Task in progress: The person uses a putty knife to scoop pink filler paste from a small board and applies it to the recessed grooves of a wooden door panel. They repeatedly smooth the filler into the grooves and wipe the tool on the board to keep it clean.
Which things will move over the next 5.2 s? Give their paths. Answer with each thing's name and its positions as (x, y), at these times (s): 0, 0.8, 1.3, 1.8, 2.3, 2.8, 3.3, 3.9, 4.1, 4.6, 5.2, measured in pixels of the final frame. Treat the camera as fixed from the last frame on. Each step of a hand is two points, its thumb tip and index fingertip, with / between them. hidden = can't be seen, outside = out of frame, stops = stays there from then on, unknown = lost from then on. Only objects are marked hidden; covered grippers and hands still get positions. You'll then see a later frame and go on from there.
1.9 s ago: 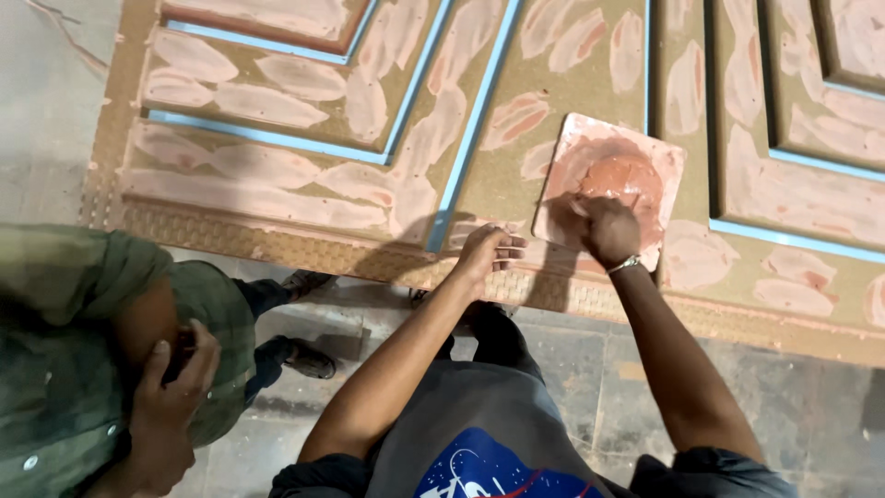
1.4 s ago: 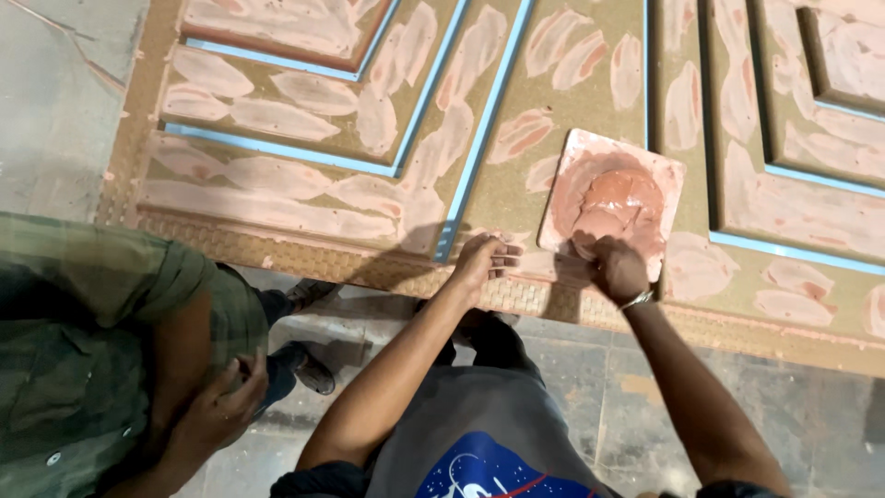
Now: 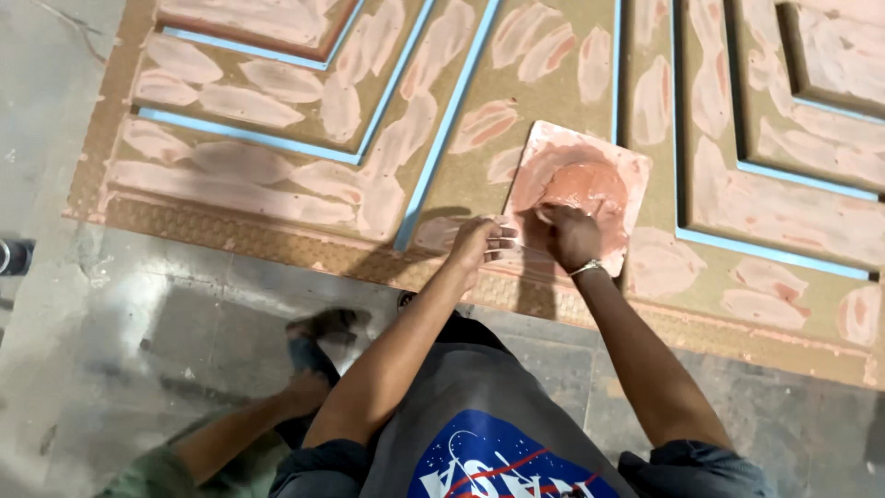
flat metal putty scraper: (550, 216) (549, 213) (534, 238) (551, 211) (555, 236) (536, 222) (579, 243) (416, 211) (306, 193) (153, 276) outside
left hand: (495, 226)/(507, 223) (486, 211)/(496, 219) (475, 210)/(484, 218) (476, 208)/(486, 221) (479, 210)/(490, 218) (478, 213)/(487, 220) (446, 230)/(454, 235) (345, 205)/(366, 222) (280, 207)/(277, 210) (120, 247)/(147, 245) outside
right hand: (554, 229)/(543, 215) (540, 224)/(542, 211) (544, 252)/(543, 246) (547, 227)/(544, 207) (556, 253)/(557, 244) (534, 220)/(537, 218) (573, 247)/(572, 242) (424, 235)/(423, 232) (305, 216)/(300, 213) (203, 289)/(218, 260) outside

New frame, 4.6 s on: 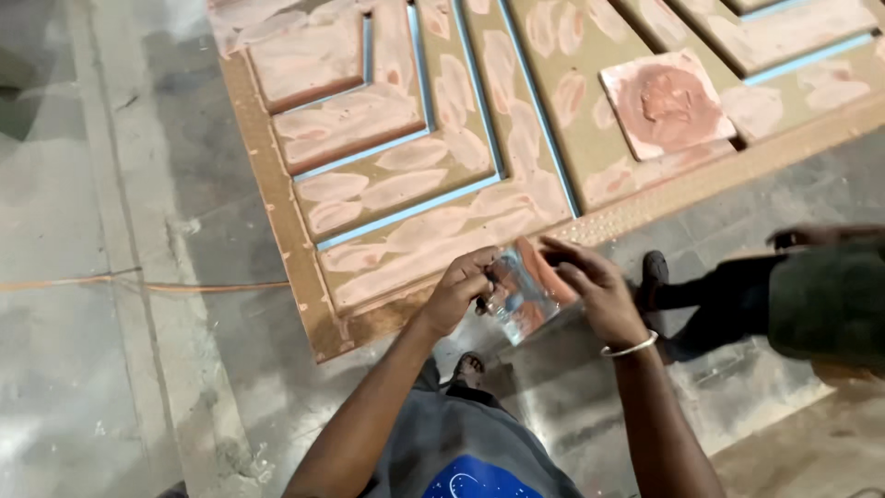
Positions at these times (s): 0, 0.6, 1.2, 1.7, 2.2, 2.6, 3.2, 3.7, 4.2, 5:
flat metal putty scraper: (524, 290) (357, 316) (332, 345) (307, 296) (290, 259) (286, 242) (304, 214) (321, 180) (316, 178) (334, 180)
left hand: (488, 284)/(511, 267) (336, 295)/(371, 274) (317, 317)/(357, 307) (293, 269)/(329, 271) (290, 224)/(316, 239) (283, 210)/(311, 229) (299, 185)/(330, 199) (330, 154)/(348, 174) (337, 162)/(349, 182) (345, 163)/(368, 184)
right hand: (570, 272)/(557, 249) (386, 301)/(381, 269) (370, 319)/(364, 306) (347, 280)/(343, 270) (378, 350)/(391, 346) (387, 348)/(400, 339) (350, 247)/(362, 213) (345, 202)/(369, 178) (323, 155)/(336, 142) (347, 204)/(355, 165)

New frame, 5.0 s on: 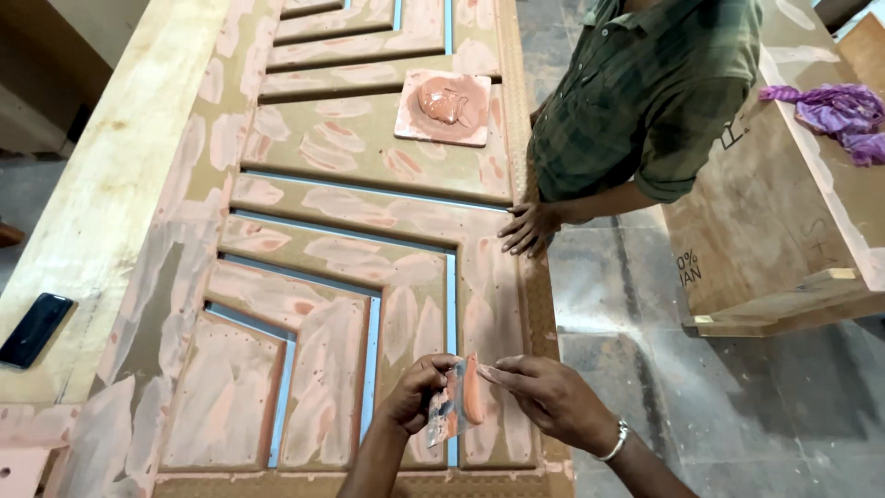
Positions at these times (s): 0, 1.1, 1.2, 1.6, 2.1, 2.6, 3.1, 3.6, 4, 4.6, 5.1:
flat metal putty scraper: (455, 401) (475, 406) (475, 407) (477, 402) (473, 374) (468, 383) (468, 416) (449, 407) (398, 379) (381, 431) (385, 417)
left hand: (442, 383)/(471, 368) (458, 384)/(482, 375) (457, 385)/(482, 375) (462, 379)/(486, 370) (451, 360)/(468, 348) (452, 368)/(474, 348) (446, 395)/(467, 377) (432, 373)/(444, 378) (370, 353)/(385, 357) (361, 405)/(389, 392) (366, 398)/(391, 382)
right hand: (515, 392)/(489, 365) (525, 383)/(498, 363) (525, 383)/(497, 362) (526, 386)/(495, 348) (541, 387)/(515, 363) (535, 395)/(510, 357) (513, 404)/(486, 357) (488, 430)/(456, 389) (447, 450)/(412, 417) (442, 468)/(400, 419) (445, 441)/(424, 386)

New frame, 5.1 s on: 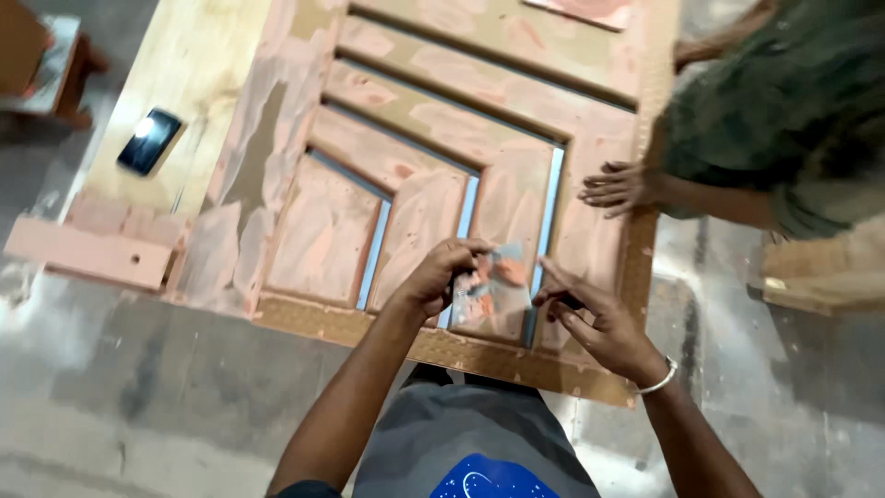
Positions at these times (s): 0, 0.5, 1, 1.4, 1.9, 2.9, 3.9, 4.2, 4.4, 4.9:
flat metal putty scraper: (488, 285) (503, 300) (489, 282) (425, 237) (444, 255) (392, 284) (319, 242) (348, 254) (366, 224) (382, 236)
left hand: (474, 264)/(498, 255) (486, 265)/(504, 260) (475, 251)/(493, 248) (418, 211)/(440, 205) (436, 229)/(461, 227) (392, 252)/(417, 254) (319, 223)/(340, 226) (353, 223)/(373, 232) (365, 207)/(387, 206) (379, 208)/(397, 213)
right hand: (555, 314)/(547, 259) (551, 304)/(524, 258) (535, 281)/(512, 223) (515, 254)/(537, 207) (500, 263)/(500, 226) (434, 284)/(430, 233) (351, 267)/(334, 217) (388, 255)/(375, 210) (416, 241)/(396, 191) (429, 221)/(408, 196)

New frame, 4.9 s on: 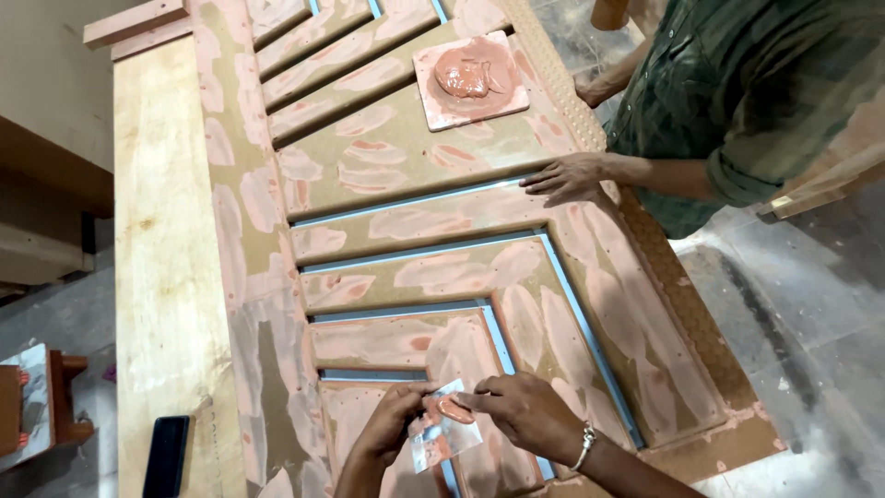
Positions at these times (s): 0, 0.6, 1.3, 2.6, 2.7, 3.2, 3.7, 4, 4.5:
flat metal putty scraper: (444, 426) (436, 384) (404, 394) outside outside (574, 464) (492, 378) (418, 350) (393, 339)
left hand: (425, 399)/(443, 391) (413, 367)/(425, 367) (389, 367)/(402, 360) (522, 493)/(536, 472) (519, 497)/(536, 478) (544, 436)/(559, 417) (465, 378)/(473, 374) (393, 355)/(399, 347) (375, 345)/(381, 331)
right hand: (490, 408)/(457, 398) (479, 409)/(455, 385) (497, 314)/(503, 283) outside outside (659, 460)/(610, 437) (545, 379)/(503, 389) (423, 297)/(399, 300) (325, 283)/(314, 309)

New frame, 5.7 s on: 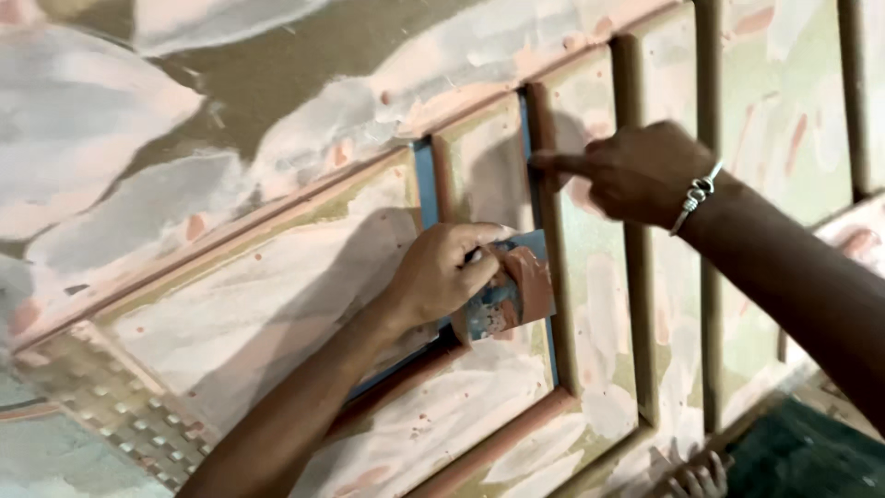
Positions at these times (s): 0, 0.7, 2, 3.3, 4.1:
flat metal putty scraper: (507, 285) (512, 331) outside outside outside
left hand: (487, 259)/(504, 233) (497, 286)/(522, 283) outside outside outside
right hand: (595, 187)/(540, 156) (612, 343)/(597, 281) outside outside outside

